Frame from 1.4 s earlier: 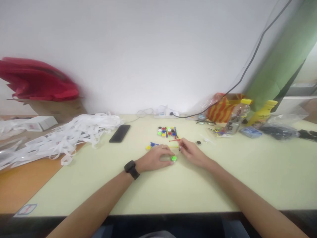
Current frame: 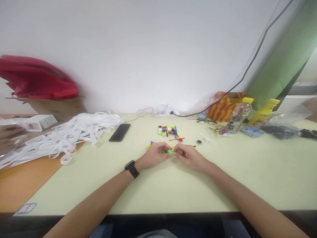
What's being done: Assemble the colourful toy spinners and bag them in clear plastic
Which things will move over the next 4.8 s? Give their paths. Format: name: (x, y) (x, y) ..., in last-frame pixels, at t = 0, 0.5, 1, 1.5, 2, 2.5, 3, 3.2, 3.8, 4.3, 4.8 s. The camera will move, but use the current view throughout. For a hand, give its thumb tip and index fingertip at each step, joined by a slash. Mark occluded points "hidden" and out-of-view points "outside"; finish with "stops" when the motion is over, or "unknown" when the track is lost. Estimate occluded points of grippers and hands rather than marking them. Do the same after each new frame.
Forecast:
left hand: (174, 156)/(173, 153) (173, 158)/(172, 156) (171, 150)/(170, 145) (170, 149)/(168, 145) (172, 152)/(170, 146) (172, 153)/(172, 148) (170, 147)/(170, 144) (170, 148)/(170, 144) (171, 149)/(170, 146) (172, 151)/(171, 148) (170, 148)/(170, 146)
right hand: (176, 154)/(177, 156) (175, 155)/(176, 157) (181, 144)/(176, 138) (181, 144)/(181, 156) (176, 150)/(179, 155) (174, 152)/(177, 155) (177, 152)/(175, 142) (180, 150)/(194, 157) (178, 144)/(182, 151) (176, 150)/(178, 152) (179, 146)/(177, 133)

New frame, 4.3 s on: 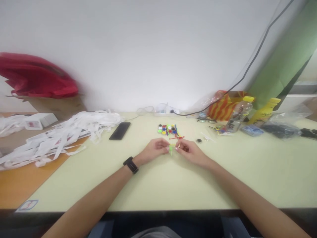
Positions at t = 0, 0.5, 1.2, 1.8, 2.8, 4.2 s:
right hand: (176, 149)/(177, 151) (179, 144)/(177, 131) (175, 151)/(179, 153) (176, 148)/(176, 150) (177, 150)/(180, 152) (177, 151)/(180, 154)

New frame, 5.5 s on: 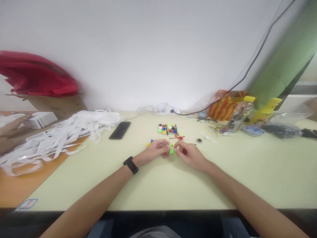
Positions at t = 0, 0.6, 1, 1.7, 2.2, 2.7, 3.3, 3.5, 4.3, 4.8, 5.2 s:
green spinner disc: (172, 151) (178, 143) (201, 135) (205, 138) (202, 137) hidden hidden hidden (203, 138) stops
green spinner stick: (173, 153) (178, 142) hidden hidden hidden hidden hidden hidden hidden hidden hidden
black spinner disc: (199, 139) (199, 139) (199, 139) (199, 139) (199, 139) (197, 140) (199, 135) (188, 137) (172, 154) (169, 153) (169, 153)
left hand: (173, 149)/(173, 148) (169, 144)/(170, 147) (167, 148)/(169, 147) (169, 153)/(174, 148) (169, 152)/(174, 149) (169, 152)/(174, 149) (168, 151)/(172, 147) (170, 151)/(173, 146) (174, 158)/(176, 156) (173, 159)/(172, 154) (173, 159)/(172, 154)
right hand: (176, 151)/(176, 153) (180, 148)/(186, 152) (202, 137)/(205, 140) (206, 140)/(207, 142) (201, 139)/(201, 138) (199, 140)/(201, 142) (202, 139)/(199, 140) (190, 141)/(186, 141) (191, 148)/(190, 151) (191, 148)/(190, 150) (192, 147)/(189, 147)

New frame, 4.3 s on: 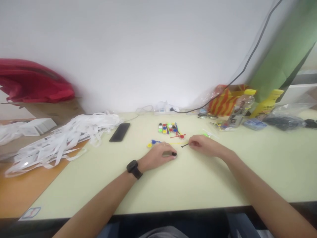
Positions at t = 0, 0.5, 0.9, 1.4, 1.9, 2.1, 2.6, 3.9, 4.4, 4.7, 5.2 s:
black spinner disc: (174, 154) (171, 153) (171, 153) (172, 151) (171, 150) (171, 150) (172, 150) (175, 150) (173, 152) (174, 149) (173, 144)
black spinner stick: (187, 145) (187, 145) (189, 144) (189, 146) (182, 146) (181, 143) (174, 148) (176, 150) (174, 152) (173, 151) (175, 146)
left hand: (176, 158)/(178, 155) (175, 158)/(174, 153) (175, 159)/(174, 153) (175, 157)/(174, 151) (175, 156)/(174, 150) (175, 157)/(174, 150) (175, 156)/(176, 149) (178, 153)/(177, 152) (175, 155)/(175, 154) (174, 149)/(173, 149) (174, 146)/(173, 143)
right hand: (194, 146)/(192, 149) (193, 146)/(192, 148) (194, 145)/(191, 146) (193, 145)/(192, 147) (184, 147)/(187, 149) (183, 143)/(186, 146) (175, 153)/(174, 150) (175, 152)/(177, 151) (177, 152)/(177, 154) (179, 145)/(178, 144) (183, 144)/(183, 128)

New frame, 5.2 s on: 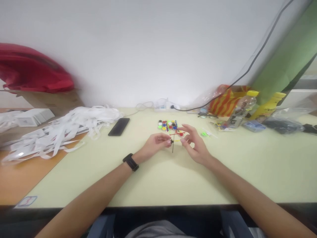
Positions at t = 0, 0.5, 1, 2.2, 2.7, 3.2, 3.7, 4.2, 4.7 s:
right hand: (182, 141)/(183, 126) (179, 140)/(183, 143) (176, 144)/(179, 144) (176, 145)/(181, 144) (176, 145)/(180, 144) (182, 138)/(177, 138) (178, 145)/(181, 143) (177, 147)/(183, 146) (182, 137)/(181, 129)

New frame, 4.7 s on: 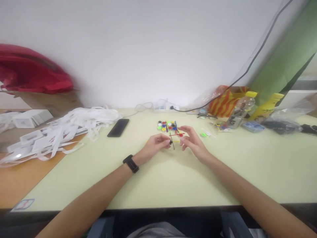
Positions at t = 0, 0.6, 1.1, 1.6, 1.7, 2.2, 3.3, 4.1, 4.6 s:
black spinner disc: (171, 142) (172, 144) (172, 145) (171, 143) (171, 143) (173, 146) hidden (198, 137) (198, 137)
black spinner stick: (172, 141) (174, 146) (174, 145) (172, 143) (172, 143) (174, 147) hidden (199, 137) (199, 137)
yellow spinner disc: (148, 142) (148, 142) (148, 142) (148, 142) (148, 142) (148, 142) (155, 146) (168, 146) (171, 151)
yellow spinner stick: (176, 142) (176, 142) (176, 142) (176, 142) (176, 142) (176, 142) (176, 142) (177, 141) (179, 136)
blue spinner stick: hidden hidden hidden hidden hidden hidden (160, 140) (158, 135) (157, 132)
blue spinner disc: (151, 138) (151, 138) (151, 138) (151, 138) (151, 138) (151, 138) (157, 142) (157, 139) (157, 136)
left hand: (171, 142)/(170, 141) (173, 144)/(171, 143) (174, 144)/(172, 144) (172, 143)/(170, 142) (172, 142)/(170, 142) (174, 146)/(172, 145) (157, 138)/(156, 139) (170, 151)/(170, 145) (173, 157)/(174, 147)
right hand: (182, 138)/(181, 129) (175, 145)/(180, 145) (175, 146)/(178, 144) (181, 141)/(179, 133) (181, 140)/(179, 139) (175, 149)/(177, 147) (188, 142)/(182, 137) (185, 144)/(184, 146) (182, 142)/(179, 138)

